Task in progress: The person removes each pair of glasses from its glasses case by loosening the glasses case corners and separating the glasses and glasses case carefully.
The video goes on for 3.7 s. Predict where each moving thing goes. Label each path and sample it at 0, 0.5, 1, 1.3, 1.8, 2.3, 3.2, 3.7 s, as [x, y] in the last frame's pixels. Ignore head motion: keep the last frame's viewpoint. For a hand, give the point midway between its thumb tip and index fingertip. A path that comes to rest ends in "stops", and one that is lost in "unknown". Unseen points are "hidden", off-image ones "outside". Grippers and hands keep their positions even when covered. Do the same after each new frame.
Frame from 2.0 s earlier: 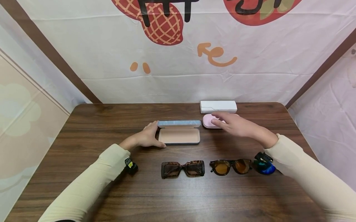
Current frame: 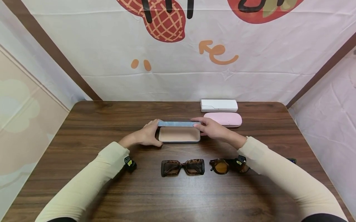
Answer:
blue glasses case: [179, 132] [179, 132] [179, 133] [179, 133] [180, 133] [180, 133] [200, 136] [219, 140]
left hand: [157, 133] [157, 133] [157, 134] [157, 134] [157, 134] [158, 134] [176, 137] [193, 143]
right hand: [185, 122] [185, 123] [186, 130] [186, 130] [186, 131] [187, 131] [207, 134] [225, 138]

